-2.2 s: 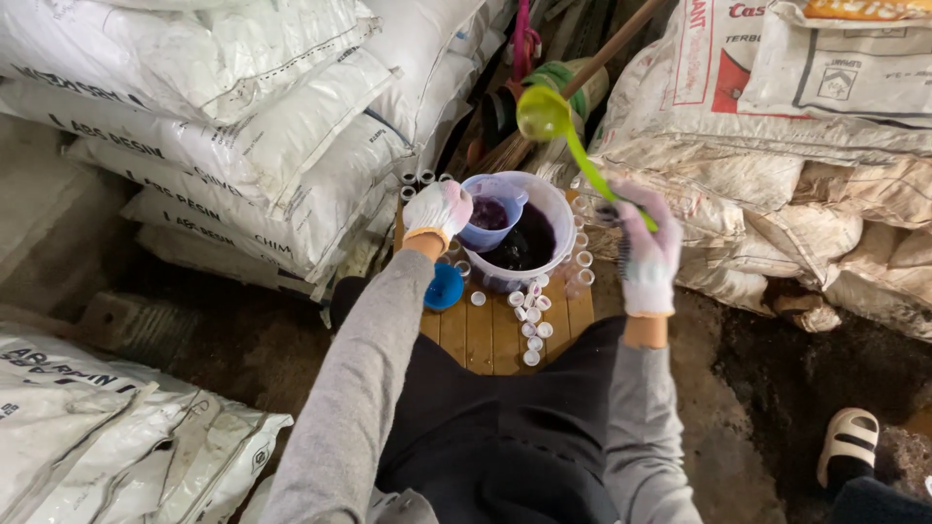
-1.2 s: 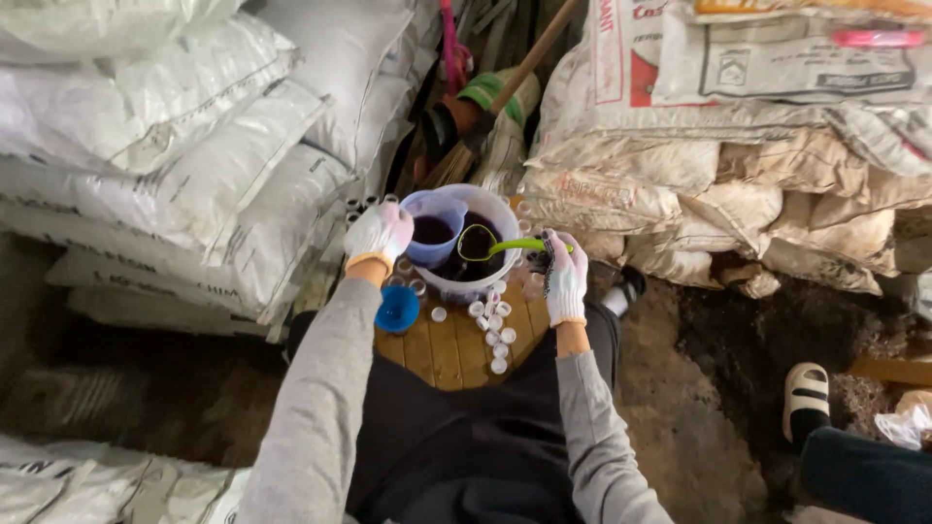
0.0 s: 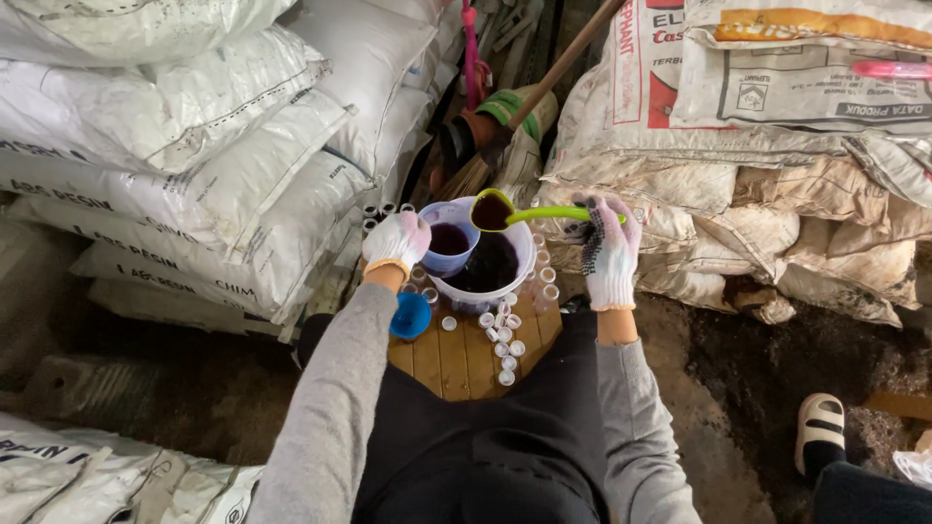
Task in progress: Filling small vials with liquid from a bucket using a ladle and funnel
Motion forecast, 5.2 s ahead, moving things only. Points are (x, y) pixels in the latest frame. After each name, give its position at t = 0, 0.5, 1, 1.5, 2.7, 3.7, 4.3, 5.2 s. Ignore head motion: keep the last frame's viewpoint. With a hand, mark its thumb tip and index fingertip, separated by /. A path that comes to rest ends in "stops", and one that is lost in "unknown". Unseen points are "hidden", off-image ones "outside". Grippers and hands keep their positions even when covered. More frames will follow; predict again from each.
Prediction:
green plastic ladle: (536, 213) (501, 202) (501, 185) (513, 238) (533, 198) (507, 182) (524, 273) (491, 344)
translucent blue measuring jug: (447, 239) (447, 238) (446, 235) (449, 231) (448, 232) (447, 231) (478, 287) (466, 341)
left hand: (415, 224)/(413, 236) (417, 218)/(413, 235) (412, 222)/(407, 235) (421, 216)/(417, 225) (418, 218)/(412, 237) (415, 212)/(414, 229) (450, 268)/(439, 285) (446, 326)/(439, 340)
right hand: (601, 197)/(588, 204) (565, 220)/(556, 219) (564, 244)/(557, 235) (525, 251)/(521, 242) (606, 187)/(600, 193) (573, 240)/(562, 233) (580, 292)/(574, 285) (508, 342)/(507, 333)

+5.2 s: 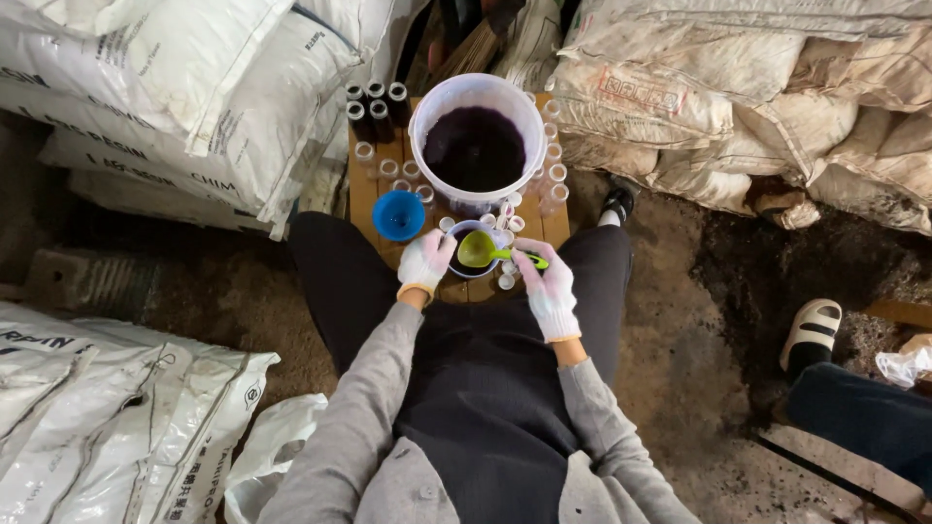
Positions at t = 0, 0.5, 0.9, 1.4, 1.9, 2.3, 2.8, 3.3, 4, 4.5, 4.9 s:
blue funnel with small vial: (398, 215) (403, 218) (399, 207) (407, 225) (443, 241) (445, 240) (449, 231) (441, 234) (428, 222) stops
left hand: (450, 236)/(443, 250) (410, 242)/(397, 232) (424, 222)/(396, 212) (419, 228)/(391, 217) (465, 233)/(433, 223) (461, 235)/(433, 220) (464, 235)/(442, 218) (458, 234)/(435, 225) stops
right hand: (516, 252)/(516, 243) (508, 255)/(508, 249) (542, 241)/(532, 241) (487, 270)/(489, 261) (516, 231)/(516, 232) (514, 244)/(510, 237) (493, 267)/(493, 256) (536, 234)/(531, 234) (509, 292)/(505, 281) (511, 276)/(509, 265) (560, 242)/(553, 243)

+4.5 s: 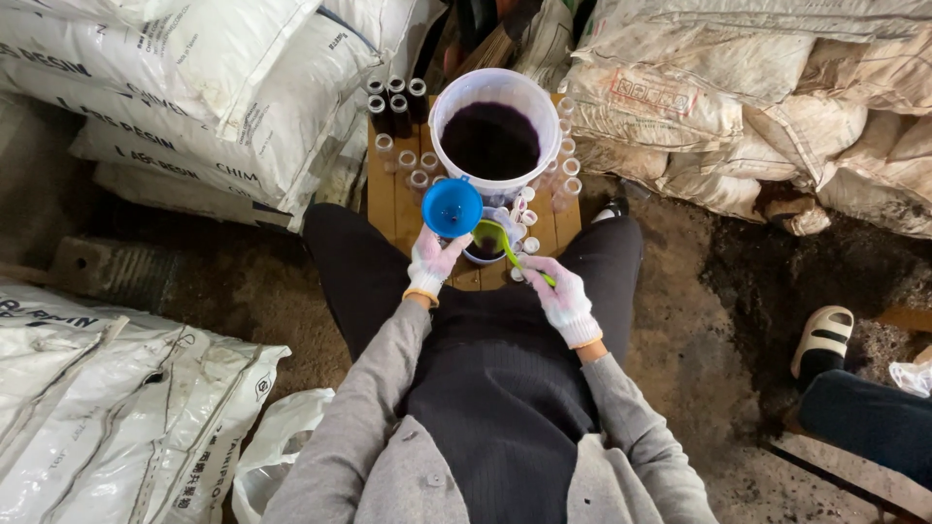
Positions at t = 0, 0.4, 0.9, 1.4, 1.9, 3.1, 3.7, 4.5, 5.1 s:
green plastic ladle: (508, 250) (515, 248) (564, 210) (526, 194) (507, 226) (525, 242) (513, 248) stops
right hand: (522, 274)/(521, 263) (572, 241)/(565, 242) (654, 214)/(643, 218) (582, 207)/(575, 205) (553, 261)/(545, 249) (580, 231)/(570, 234) (551, 235)/(550, 238) stops

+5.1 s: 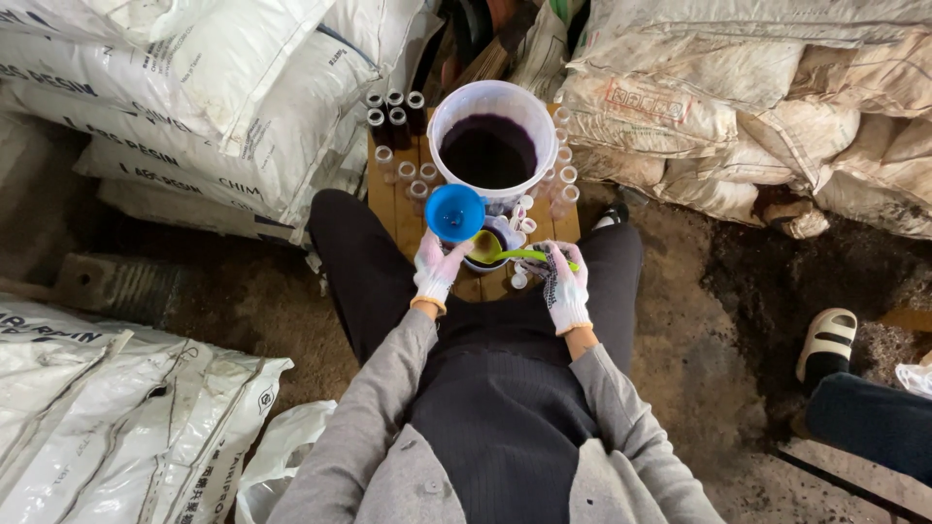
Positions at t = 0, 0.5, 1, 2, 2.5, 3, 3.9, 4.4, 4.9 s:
green plastic ladle: (510, 253) (509, 253) (510, 254) (544, 241) (530, 210) (514, 223) (492, 229) (555, 206) (515, 250)
right hand: (550, 241)/(549, 244) (548, 241)/(547, 243) (551, 242)/(550, 244) (610, 226)/(602, 233) (602, 206)/(593, 210) (537, 256)/(533, 247) (514, 294)/(504, 269) (611, 214)/(600, 221) (544, 235)/(550, 237)

